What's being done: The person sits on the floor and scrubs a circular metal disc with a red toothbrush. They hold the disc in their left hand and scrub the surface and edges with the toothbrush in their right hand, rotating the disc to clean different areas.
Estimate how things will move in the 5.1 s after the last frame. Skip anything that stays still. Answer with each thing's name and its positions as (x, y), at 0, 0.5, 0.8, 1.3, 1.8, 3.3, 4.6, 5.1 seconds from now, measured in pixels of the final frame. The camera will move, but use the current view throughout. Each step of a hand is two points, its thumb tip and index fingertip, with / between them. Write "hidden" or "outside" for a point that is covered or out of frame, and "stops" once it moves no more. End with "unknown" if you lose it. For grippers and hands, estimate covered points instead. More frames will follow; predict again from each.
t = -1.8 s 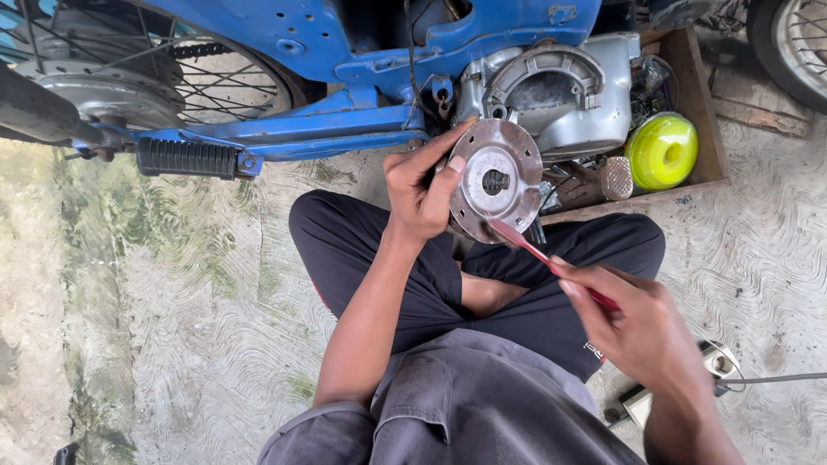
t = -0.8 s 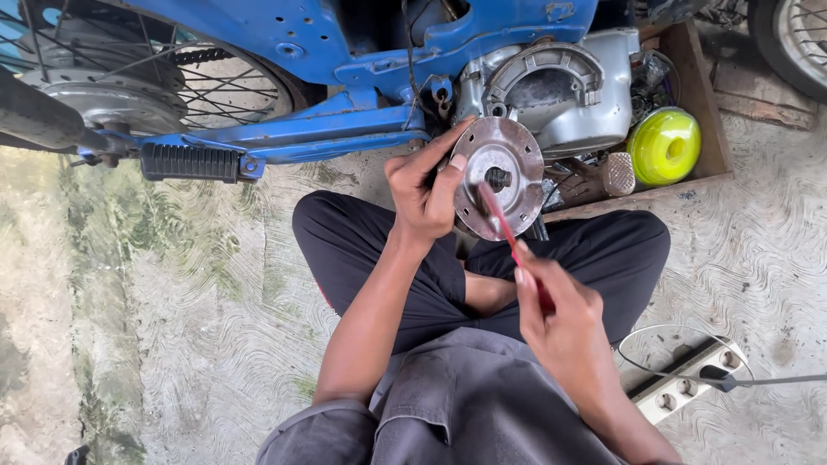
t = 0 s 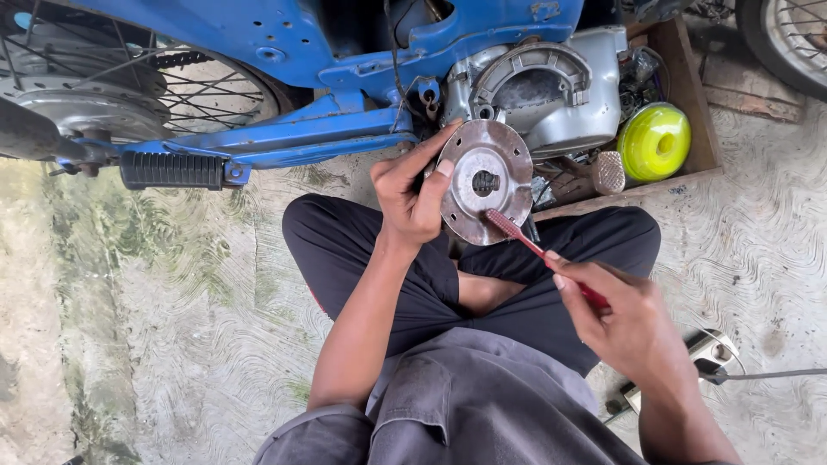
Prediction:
red toothbrush: (544, 256) (550, 254) (536, 193) (531, 193) (503, 215) (508, 238) (553, 246) (549, 251)
right hand: (562, 283)/(555, 269) (567, 278)/(562, 274) (550, 213)/(534, 203) (547, 222)/(540, 204) (521, 243)/(513, 230) (527, 265)/(518, 256) (574, 268)/(565, 258) (570, 281)/(563, 272)

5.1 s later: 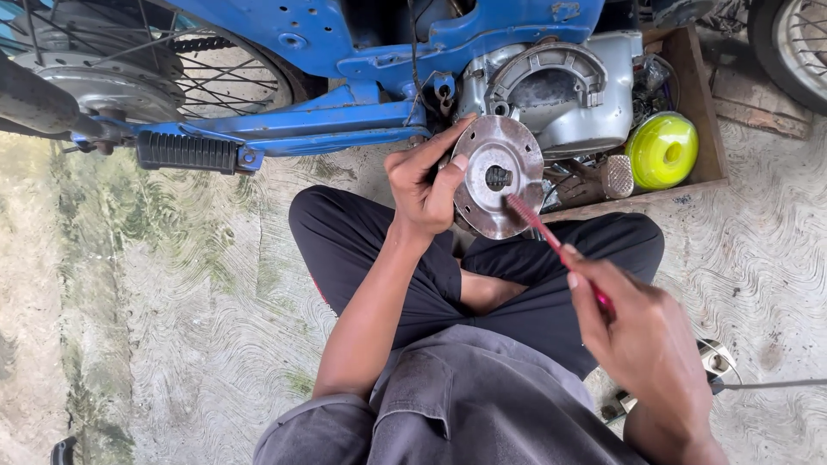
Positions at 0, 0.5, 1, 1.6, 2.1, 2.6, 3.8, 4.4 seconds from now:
red toothbrush: (558, 248) (568, 242) (568, 239) (569, 233) (559, 254) (537, 247) (540, 251) (533, 237)
left hand: (461, 164)/(468, 118) (460, 162)/(469, 118) (459, 154)/(469, 113) (463, 153)/(472, 115) (462, 154)/(470, 115) (461, 161)/(472, 132) (465, 166)/(481, 131) (466, 170)/(486, 135)
right hand: (578, 279)/(571, 270) (593, 269)/(586, 267) (588, 264)/(581, 256) (589, 260)/(581, 247) (582, 282)/(572, 265) (555, 270)/(543, 269) (554, 273)/(547, 270) (543, 251)/(536, 248)

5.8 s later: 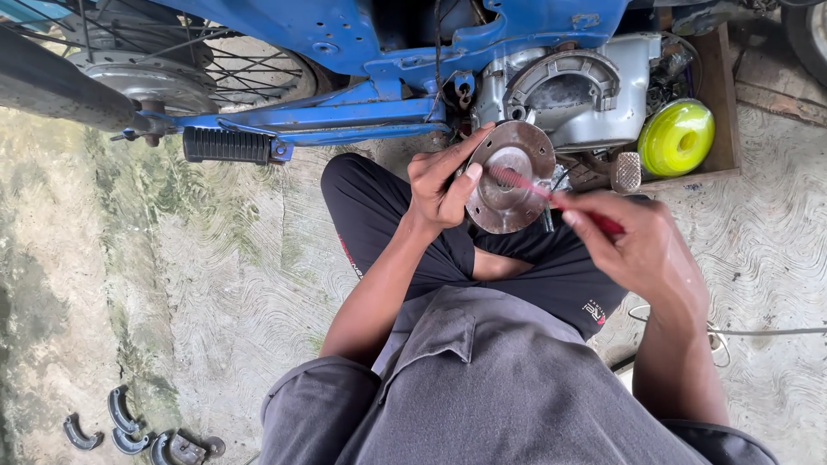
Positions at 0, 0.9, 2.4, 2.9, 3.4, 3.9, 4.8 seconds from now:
red toothbrush: (554, 198) (576, 225) (577, 234) (590, 224) (581, 216) (562, 187) (542, 237)
right hand: (569, 217)/(563, 202) (595, 244)/(587, 231) (587, 257)/(582, 243) (602, 244)/(597, 228) (592, 238)/(587, 223) (574, 207)/(567, 192) (562, 261)/(549, 243)

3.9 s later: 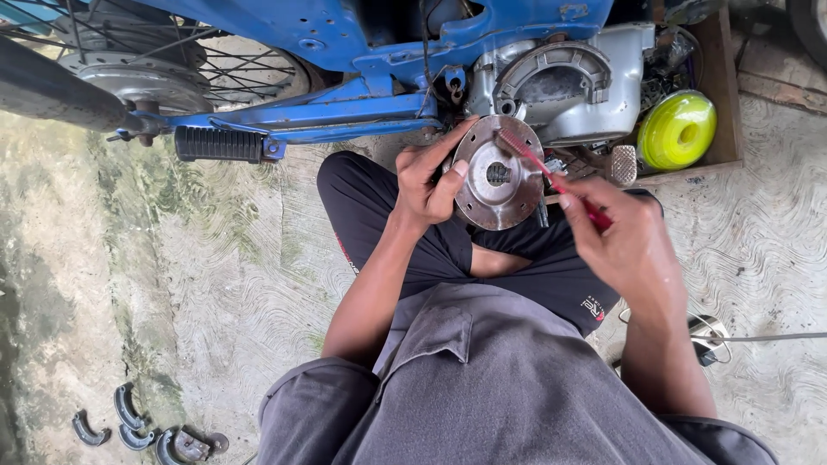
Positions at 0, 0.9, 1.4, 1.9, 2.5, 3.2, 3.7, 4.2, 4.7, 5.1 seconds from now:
red toothbrush: (553, 180) (535, 231) (544, 176) (552, 244) (583, 225) (571, 237) (562, 243) (562, 242) (556, 243) (570, 230)
right hand: (566, 199)/(559, 185) (556, 254)/(542, 237) (558, 202)/(553, 184) (570, 266)/(561, 258) (595, 244)/(590, 232) (583, 260)/(576, 251) (574, 264)/(569, 260) (576, 263)/(570, 258) (571, 263)/(564, 258) (584, 254)/(579, 250)

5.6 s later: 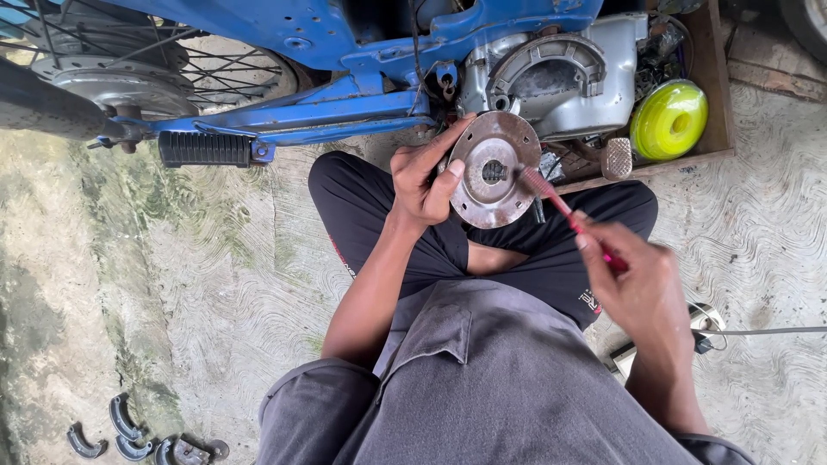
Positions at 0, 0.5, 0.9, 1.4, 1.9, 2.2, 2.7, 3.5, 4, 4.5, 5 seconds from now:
red toothbrush: (572, 220) (579, 219) (549, 242) (545, 241) (548, 238) (563, 225) (565, 228) (533, 237) (521, 250) (530, 255) (536, 241)
right hand: (582, 240)/(577, 228) (591, 240)/(585, 224) (564, 265)/(555, 255) (562, 265)/(554, 253) (564, 260)/(556, 249) (577, 246)/(569, 237) (577, 250)/(572, 243) (547, 258)/(538, 254) (529, 268)/(516, 259) (535, 268)/(528, 256) (536, 248)/(531, 239)

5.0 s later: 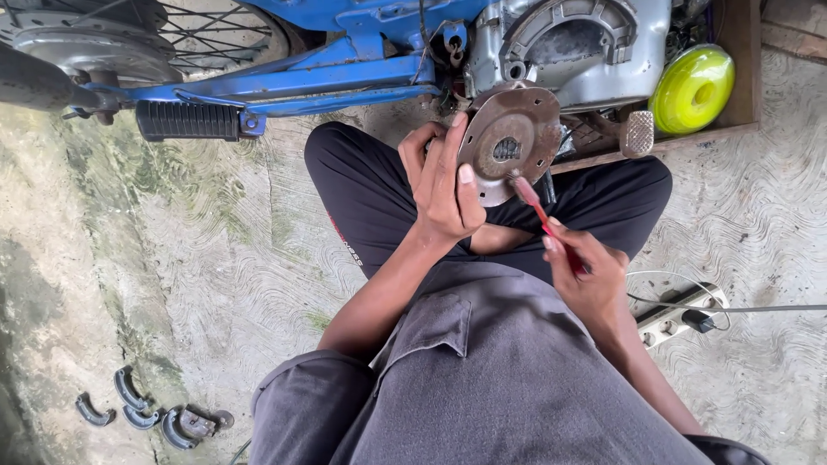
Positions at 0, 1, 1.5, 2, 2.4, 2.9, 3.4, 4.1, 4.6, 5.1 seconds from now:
red toothbrush: (549, 227) (585, 135) (584, 121) (584, 126) (584, 102) (582, 109) (584, 109) (589, 156) (578, 150) (580, 129)
left hand: (461, 162)/(464, 110) (466, 164)/(470, 137) (454, 111)/(459, 164) (469, 125)/(497, 92) (462, 152)/(475, 127) (522, 223)/(486, 88) (491, 211)/(493, 92) (493, 215)/(478, 106) (495, 215)/(482, 102) (460, 106)/(486, 98)
right hand: (549, 235)/(544, 225) (556, 155)/(551, 139) (557, 153)/(551, 137) (557, 156)/(552, 144) (560, 135)/(562, 106) (553, 141)/(554, 118) (550, 141)/(560, 120) (592, 181)/(591, 148) (547, 181)/(555, 143) (552, 159)/(551, 124)

